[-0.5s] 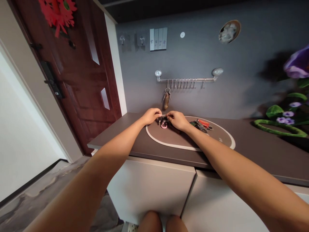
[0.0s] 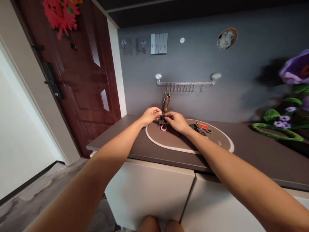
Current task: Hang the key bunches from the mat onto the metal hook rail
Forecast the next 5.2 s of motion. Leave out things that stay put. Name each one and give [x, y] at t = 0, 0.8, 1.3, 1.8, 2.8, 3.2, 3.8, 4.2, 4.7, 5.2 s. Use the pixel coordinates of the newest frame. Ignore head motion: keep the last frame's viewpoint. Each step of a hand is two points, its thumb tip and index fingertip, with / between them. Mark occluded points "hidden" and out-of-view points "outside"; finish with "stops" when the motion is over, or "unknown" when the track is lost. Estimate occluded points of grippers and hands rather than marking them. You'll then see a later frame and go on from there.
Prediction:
key bunch with black-headed key: [162, 119] [165, 118] [168, 115] [172, 101] [172, 96] stops
left hand: [162, 113]/[161, 114] [165, 112]/[163, 113] [163, 113]/[163, 115] [161, 116]/[162, 119] [161, 117]/[162, 119] [161, 117]/[162, 119] [159, 116]/[161, 118] [160, 118]/[162, 119] [162, 123]/[162, 123] [162, 123]/[161, 124]
right hand: [166, 118]/[164, 117] [167, 114]/[166, 115] [170, 111]/[170, 113] [175, 97]/[174, 99] [174, 90]/[173, 92] [173, 92]/[172, 95] [174, 99]/[173, 101] [171, 114]/[170, 114] [172, 118]/[170, 118] [171, 118]/[168, 118]

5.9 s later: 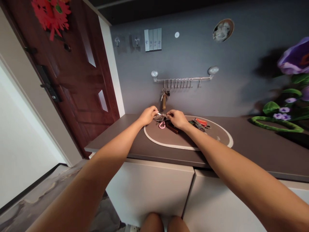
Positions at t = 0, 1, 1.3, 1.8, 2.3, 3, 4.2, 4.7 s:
silver key bunch: [160, 116] [159, 110] [159, 109] [162, 110] [168, 112] [174, 104] [171, 94] [172, 95]
left hand: [157, 111]/[157, 114] [157, 102]/[155, 105] [155, 101]/[154, 104] [157, 105]/[156, 108] [166, 115]/[163, 118] [161, 115]/[163, 118] stops
right hand: [169, 115]/[166, 116] [161, 115]/[161, 116] [165, 112]/[163, 112] [168, 108]/[166, 108] [168, 107]/[167, 108] [176, 98]/[176, 100] [174, 90]/[174, 91] [174, 93]/[174, 93]

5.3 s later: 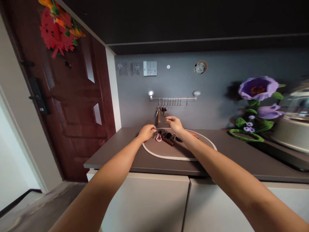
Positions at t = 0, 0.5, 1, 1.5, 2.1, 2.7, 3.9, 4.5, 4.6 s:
key bunch with pink loop: [159, 137] [159, 137] [159, 137] [159, 137] [160, 135] [161, 135] [161, 130] [166, 125] [167, 124]
left hand: [155, 130]/[157, 130] [156, 134]/[156, 134] [154, 134]/[153, 137] [151, 130]/[152, 132] [152, 122]/[151, 124] [154, 120]/[154, 122] [157, 124]/[156, 128] [158, 127]/[158, 130] [157, 127]/[158, 130]
right hand: [167, 120]/[166, 118] [164, 129]/[161, 129] [163, 130]/[160, 130] [163, 130]/[161, 130] [160, 129]/[159, 128] [158, 127]/[157, 126] [164, 120]/[164, 121] [168, 117]/[168, 118] [169, 116]/[169, 118]

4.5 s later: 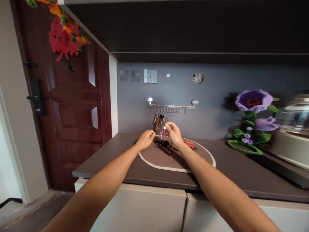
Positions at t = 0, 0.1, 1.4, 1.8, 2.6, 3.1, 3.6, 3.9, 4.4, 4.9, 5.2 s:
key bunch with pink loop: [164, 133] [164, 132] [167, 123] stops
right hand: [166, 124]/[166, 126] [167, 124]/[166, 125] [167, 114]/[168, 115] [167, 115]/[168, 118] [168, 123]/[168, 119] [167, 131]/[167, 127] [164, 135]/[162, 133] [164, 137]/[161, 135] [161, 138]/[159, 137] [159, 136]/[159, 136] [159, 135]/[159, 136]

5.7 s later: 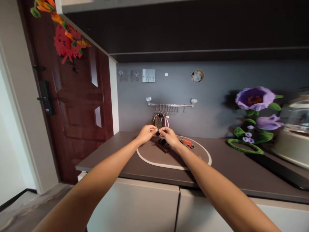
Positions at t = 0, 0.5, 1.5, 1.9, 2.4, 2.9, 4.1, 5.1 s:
key ring with black fob: [158, 133] [169, 119] [170, 116] stops
left hand: [158, 130]/[158, 131] [158, 123]/[160, 126] [155, 130]/[156, 132] [155, 130]/[156, 132] [156, 132]/[157, 132] [157, 135]/[159, 134] [158, 138]/[160, 137] [156, 130]/[157, 131]
right hand: [159, 130]/[160, 132] [169, 115]/[170, 118] [170, 112]/[170, 111] [170, 114]/[170, 114] [172, 117]/[172, 116] [170, 130]/[169, 128] [167, 135]/[166, 135] [166, 136]/[164, 136]

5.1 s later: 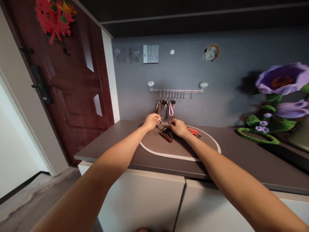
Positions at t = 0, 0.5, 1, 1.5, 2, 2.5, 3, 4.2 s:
small metal key ring: [163, 124] [165, 120] [167, 120] [172, 118] [177, 105] [177, 103] [177, 105] [177, 105]
left hand: [160, 119]/[161, 120] [164, 116]/[164, 117] [167, 117]/[166, 117] [166, 120]/[166, 120] [166, 122]/[166, 122] [166, 121]/[166, 122] [165, 122]/[165, 122] [172, 128]/[172, 129]
right hand: [171, 124]/[168, 125] [167, 119]/[166, 119] [169, 118]/[169, 119] [175, 113]/[175, 115] [179, 101]/[179, 100] [179, 98]/[179, 98] [179, 102]/[178, 102] [183, 120]/[182, 121]

